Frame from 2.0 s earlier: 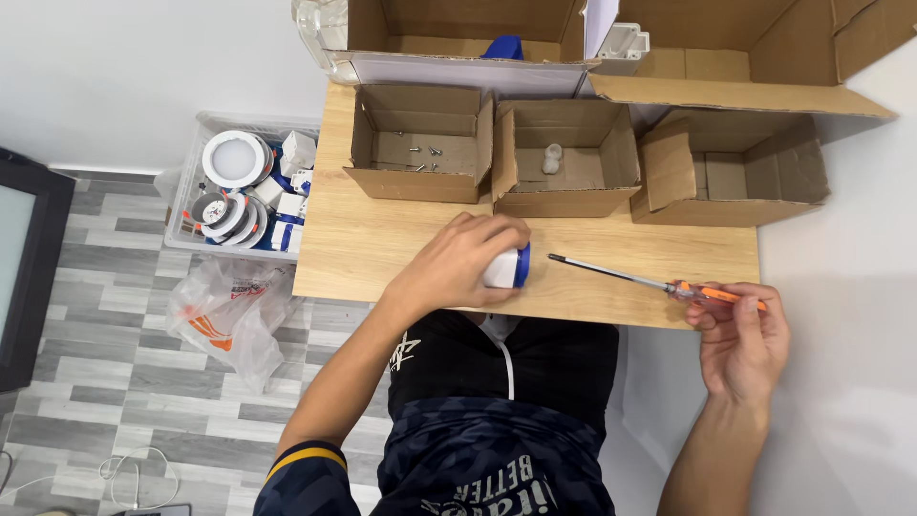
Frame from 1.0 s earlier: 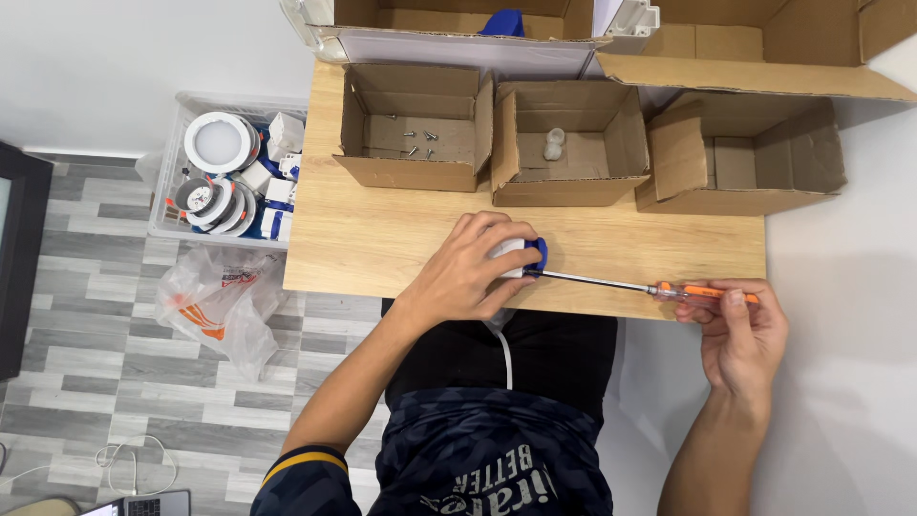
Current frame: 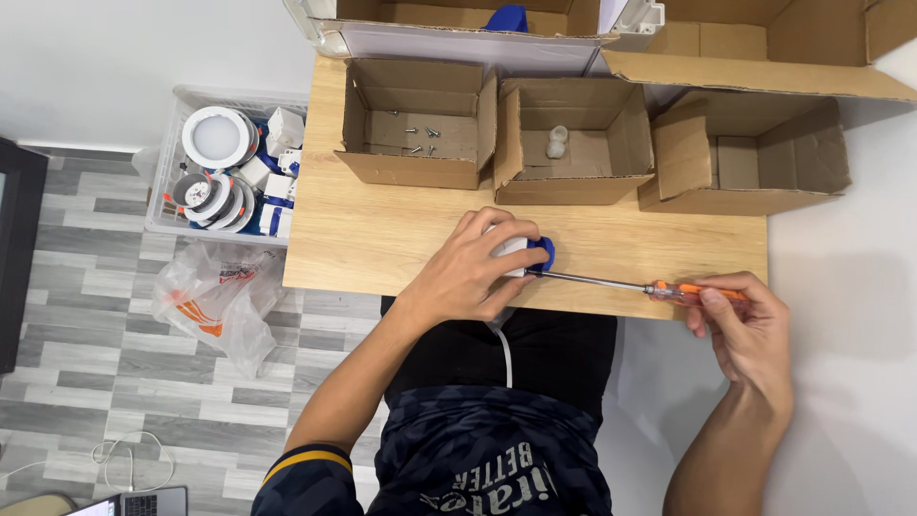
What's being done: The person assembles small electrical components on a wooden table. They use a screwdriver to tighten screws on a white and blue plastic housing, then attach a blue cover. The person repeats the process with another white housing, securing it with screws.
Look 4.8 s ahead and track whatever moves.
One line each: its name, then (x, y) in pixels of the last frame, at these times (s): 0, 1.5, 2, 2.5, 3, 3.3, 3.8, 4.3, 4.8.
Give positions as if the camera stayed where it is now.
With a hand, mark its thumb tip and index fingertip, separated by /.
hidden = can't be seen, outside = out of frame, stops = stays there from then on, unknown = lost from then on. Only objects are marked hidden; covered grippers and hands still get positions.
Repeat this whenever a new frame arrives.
right hand: (706, 292)/(699, 290) (691, 310)/(704, 294) (700, 292)/(693, 286) (718, 279)/(703, 264) (707, 303)/(718, 287) (687, 309)/(696, 273) (706, 305)/(725, 291) (709, 287)/(703, 292) (700, 318)/(722, 267)

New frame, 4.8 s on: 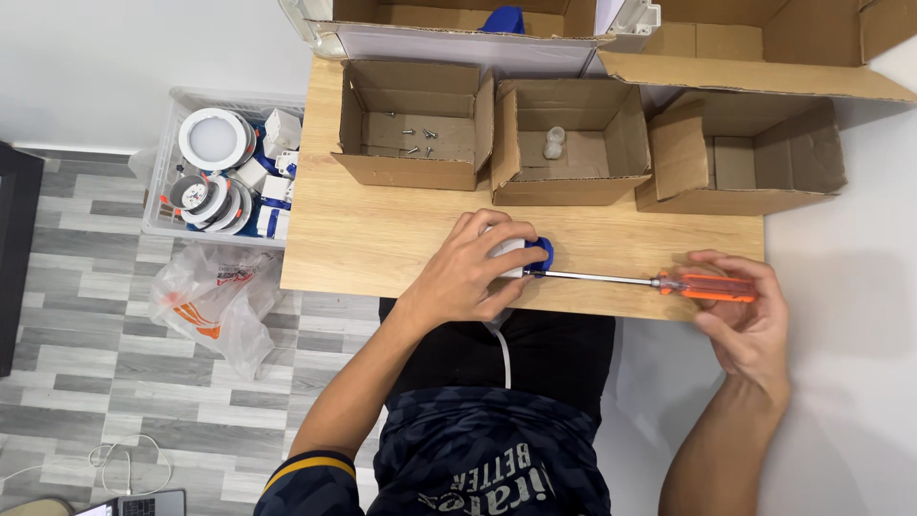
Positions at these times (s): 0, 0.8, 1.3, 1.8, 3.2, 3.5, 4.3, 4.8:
orange-handled screwdriver: (665, 282) (664, 287) (666, 288) (670, 294) (685, 260) (696, 256) (680, 298) (670, 302)
left hand: (523, 276)/(544, 258) (521, 279)/(531, 260) (520, 280)/(527, 272) (521, 277)/(529, 269) (440, 128)/(446, 111) (525, 294)/(526, 226) (532, 288)/(536, 268) (534, 285)/(538, 265)
right hand: (698, 318)/(719, 267) (722, 302)/(713, 270) (701, 310)/(733, 286) (702, 315)/(724, 301) (718, 290)/(745, 282) (742, 278)/(755, 266) (744, 303)/(744, 299) (728, 306)/(730, 304)

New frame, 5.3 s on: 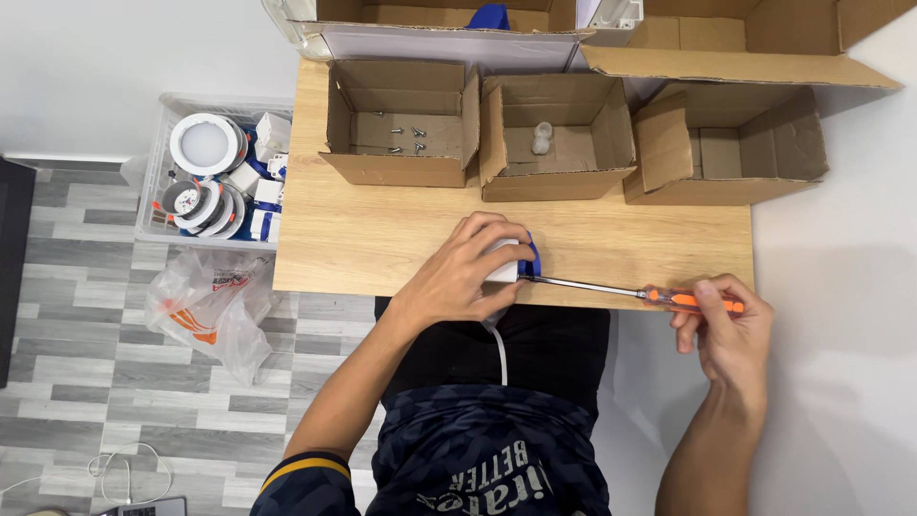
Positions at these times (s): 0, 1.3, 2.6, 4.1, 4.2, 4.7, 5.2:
right hand: (699, 283)/(695, 310) (693, 299)/(705, 286) (709, 268)/(686, 295) (703, 272)/(678, 296) (699, 286)/(690, 285) (672, 313)/(694, 268) (687, 308)/(698, 289)

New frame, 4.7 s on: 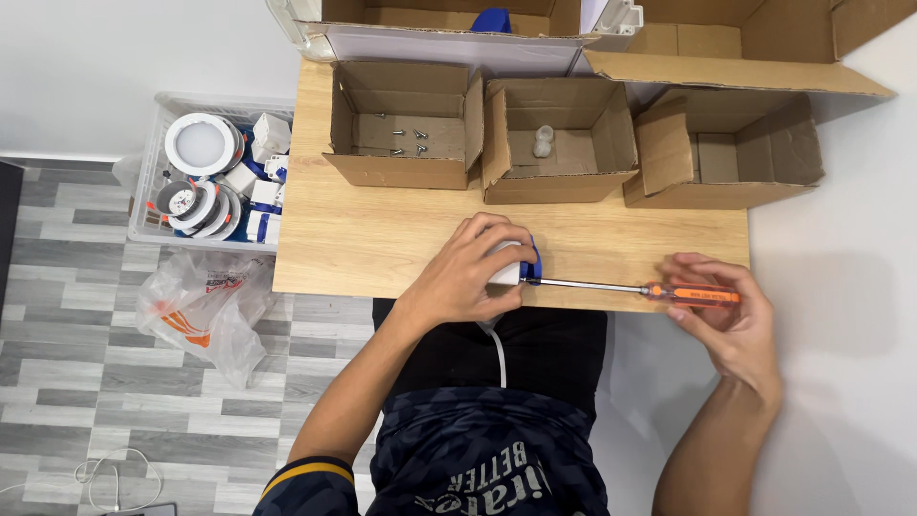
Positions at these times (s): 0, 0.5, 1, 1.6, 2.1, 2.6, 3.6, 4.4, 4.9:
orange-handled screwdriver: (653, 291) (653, 289) (655, 301) (661, 305) (648, 280) (644, 245) (630, 248) stops
white plastic housing: (504, 265) (503, 266) (505, 267) (505, 271) (502, 276) (502, 267) (506, 257) (451, 237) (436, 221)
left hand: (522, 283)/(531, 262) (521, 283)/(531, 262) (521, 283)/(531, 262) (524, 285)/(529, 267) (537, 280)/(542, 253) (476, 174)/(480, 184) (520, 264)/(526, 223) (450, 225)/(462, 205) (534, 241)/(541, 229)
right hand: (672, 315)/(694, 270) (686, 310)/(697, 292) (696, 312)/(700, 299) (692, 332)/(717, 336) (680, 314)/(706, 318) (676, 273)/(699, 266) (525, 304)/(544, 228) (523, 283)/(540, 228) (528, 289)/(562, 233)

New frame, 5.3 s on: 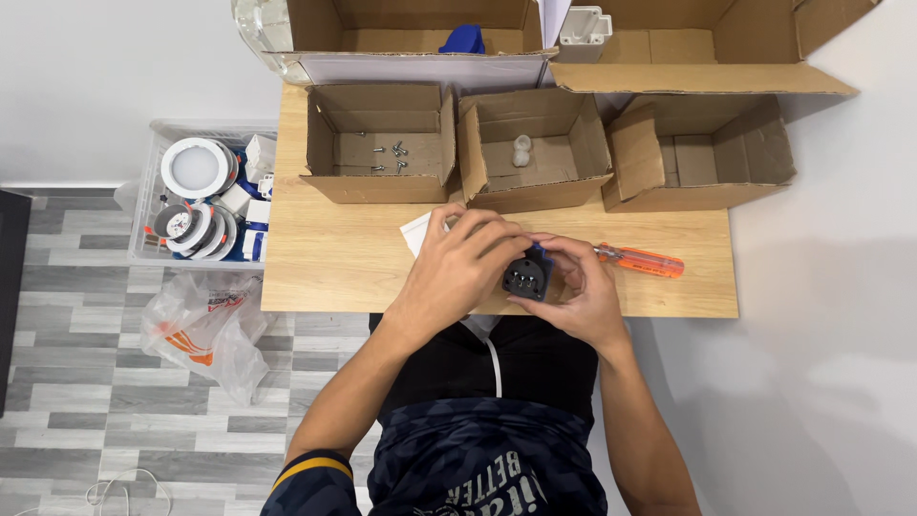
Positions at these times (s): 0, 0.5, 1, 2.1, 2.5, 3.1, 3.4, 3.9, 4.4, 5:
orange-handled screwdriver: (608, 252) (608, 252) (608, 252) (608, 252) (608, 252) (598, 256) (611, 303) (568, 331) (567, 328) (555, 343)
blue and black socket insert: (527, 274) (539, 279) hidden (551, 266) (540, 282) (458, 268) (462, 278) (469, 282) (469, 287) (466, 290)
thin black gasket: (526, 278) (536, 283) (676, 223) (682, 172) stops
left hand: (518, 253)/(532, 244) (530, 252)/(537, 254) (670, 225)/(678, 219) (556, 226)/(557, 216) (570, 317)/(540, 248) (464, 291)/(475, 245) (459, 304)/(481, 266) (467, 306)/(487, 271) (466, 308)/(487, 279) (472, 309)/(485, 289)
right hand: (512, 300)/(547, 243) (515, 307)/(557, 246) (528, 289)/(571, 238) (522, 292)/(572, 238) (520, 303)/(568, 262) (593, 269)/(594, 252) (608, 314)/(600, 289) (578, 356)/(563, 323) (580, 341)/(562, 323) (567, 375)/(552, 336)

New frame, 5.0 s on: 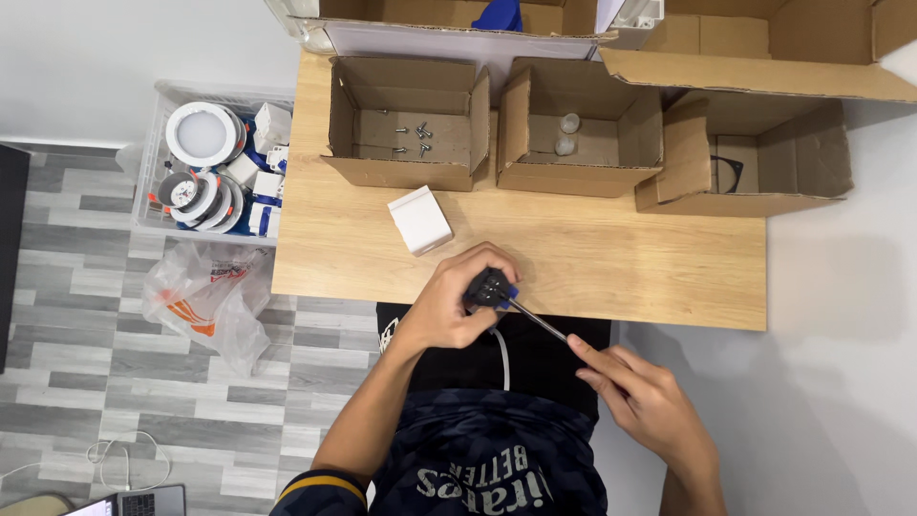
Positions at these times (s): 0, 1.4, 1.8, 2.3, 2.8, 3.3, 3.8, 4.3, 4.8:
orange-handled screwdriver: (570, 343) (573, 339) (588, 339) (580, 334) (569, 341) (625, 326) (641, 333) (635, 345) (644, 346)
left hand: (494, 307)/(510, 288) (489, 309)/(515, 284) (482, 302)/(510, 270) (487, 303)/(512, 269) (483, 305)/(512, 276) (490, 292)/(506, 254) (510, 293)/(512, 265) (515, 291)/(515, 267) (519, 296)/(518, 269)
right hand: (585, 379)/(573, 339) (585, 369)/(575, 338) (602, 358)/(591, 337) (593, 348)/(581, 331) (583, 368)/(570, 338) (625, 344)/(622, 319) (631, 344)/(642, 321) (625, 356)/(629, 330) (642, 363)/(637, 329)

